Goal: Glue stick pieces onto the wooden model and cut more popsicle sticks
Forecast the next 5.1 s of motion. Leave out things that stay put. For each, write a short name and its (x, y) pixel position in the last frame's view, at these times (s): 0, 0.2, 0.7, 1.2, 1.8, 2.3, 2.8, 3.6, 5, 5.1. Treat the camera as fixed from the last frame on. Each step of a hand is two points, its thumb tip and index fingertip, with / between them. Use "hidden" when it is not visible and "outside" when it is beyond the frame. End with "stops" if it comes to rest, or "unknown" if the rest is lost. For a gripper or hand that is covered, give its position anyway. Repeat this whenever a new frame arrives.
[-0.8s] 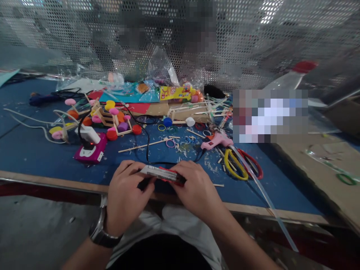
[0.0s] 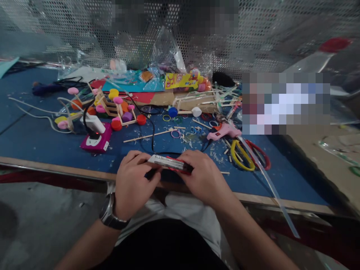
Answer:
left hand: (159, 167)/(162, 167) (159, 166)/(162, 167) (158, 166)/(162, 166) (159, 167)/(163, 166) (156, 167)/(161, 167) (158, 169)/(162, 170) (156, 167)/(160, 164) (164, 165)/(163, 163) (171, 165)/(171, 168) (170, 165)/(172, 167)

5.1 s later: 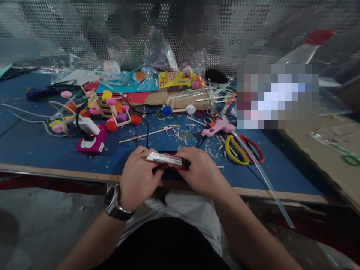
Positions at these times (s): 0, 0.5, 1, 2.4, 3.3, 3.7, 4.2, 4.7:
red and black utility knife: (169, 160) (222, 171) (222, 197) (202, 205) (188, 209) (185, 212) (190, 215) (194, 222)
thin wooden stick: (220, 167) (185, 167) (187, 167) (189, 166) (189, 168) (189, 170) (191, 175) (190, 173)
left hand: (165, 164)/(167, 166) (167, 164)/(168, 166) (168, 164)/(171, 164) (169, 164)/(171, 164) (169, 165)/(170, 167) (168, 166)/(169, 168) (171, 169)/(171, 170) (171, 169)/(171, 169)
right hand: (176, 164)/(173, 168) (217, 165)/(215, 146) (200, 192)/(206, 181) (186, 181)/(181, 179) (179, 185)/(175, 192) (177, 190)/(174, 198) (180, 197)/(177, 203) (183, 203)/(182, 211)

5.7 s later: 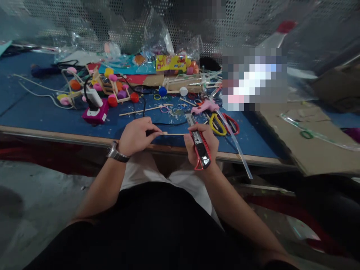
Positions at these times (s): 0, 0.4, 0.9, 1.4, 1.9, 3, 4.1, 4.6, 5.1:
red and black utility knife: (198, 143) (190, 143) (181, 145) (176, 142) (177, 136) (178, 139) (179, 142) (177, 144) (177, 144)
thin wooden stick: (175, 134) (175, 132) (175, 128) (174, 126) (170, 127) (172, 128) stops
right hand: (185, 136)/(188, 132) (181, 136)/(180, 132) (171, 138)/(171, 140) (170, 140)/(169, 141) (171, 137)/(170, 135) (169, 137)/(171, 130) (173, 137)/(171, 139) (171, 140)/(168, 142) (171, 141)/(168, 142)

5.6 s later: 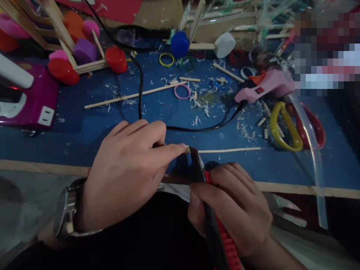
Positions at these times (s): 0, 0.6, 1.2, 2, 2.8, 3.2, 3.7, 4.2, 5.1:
red and black utility knife: (215, 214) (208, 214) (213, 219) (214, 227) (215, 226) (215, 219) (211, 223) (213, 230) (285, 230)
short flat popsicle stick piece: (186, 149) (186, 148) (185, 149) (185, 149) (186, 148) (186, 147) (185, 147) (176, 143) (176, 143)
left hand: (170, 151)/(184, 150) (171, 151)/(179, 153) (168, 150)/(180, 153) (168, 152)/(183, 153) (167, 151)/(181, 153) (170, 151)/(180, 154) (169, 152)/(181, 153) (140, 153)/(169, 139) (175, 157)/(180, 161)
right hand: (196, 188)/(192, 197) (193, 185)/(190, 198) (195, 194)/(193, 206) (194, 195)/(194, 208) (197, 195)/(194, 209) (194, 190)/(194, 205) (190, 186)/(192, 200) (190, 188)/(192, 203) unknown

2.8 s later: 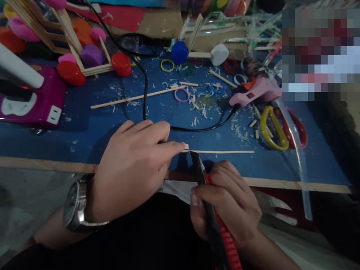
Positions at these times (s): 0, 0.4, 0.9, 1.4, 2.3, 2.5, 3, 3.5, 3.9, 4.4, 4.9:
red and black utility knife: (214, 214) (214, 208) (210, 213) (212, 218) (274, 215) (290, 214) (270, 185) (257, 180) (249, 184) (243, 188) (236, 192)
thin wooden stick: (204, 151) (204, 148) (203, 149) (207, 151) (211, 148) (215, 150) (202, 152) (217, 149) (218, 148) (219, 149) (215, 150)
short flat popsicle stick piece: (186, 146) (186, 146) (185, 145) (177, 142) stops
left hand: (170, 149)/(181, 150) (172, 148)/(181, 152) (171, 149)/(181, 150) (146, 148)/(172, 137) (177, 154)/(181, 158) (176, 155)/(185, 154) (165, 164)/(172, 163) (183, 160)/(195, 156) (179, 159)/(199, 155) (185, 158)/(200, 157) (187, 159)/(191, 167)
right hand: (197, 188)/(195, 200) (194, 184)/(195, 196) (190, 181)/(193, 193) (190, 182)/(193, 195) unknown

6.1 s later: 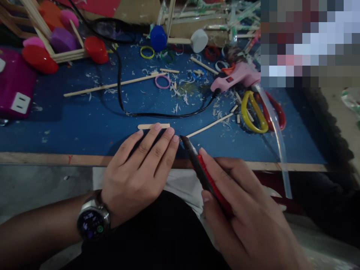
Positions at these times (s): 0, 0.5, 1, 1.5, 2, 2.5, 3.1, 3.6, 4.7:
red and black utility knife: (208, 176) (204, 175) (200, 169) (209, 176) (209, 179) (209, 181) (209, 185) (204, 174) (219, 188)
right hand: (210, 192)/(197, 153) (209, 188)/(195, 149) (209, 188)/(198, 143) (215, 193)/(202, 151) (214, 197)/(201, 153) (212, 199)/(201, 158) (209, 199)/(199, 157) (206, 191)/(195, 148) (223, 207)/(206, 159)

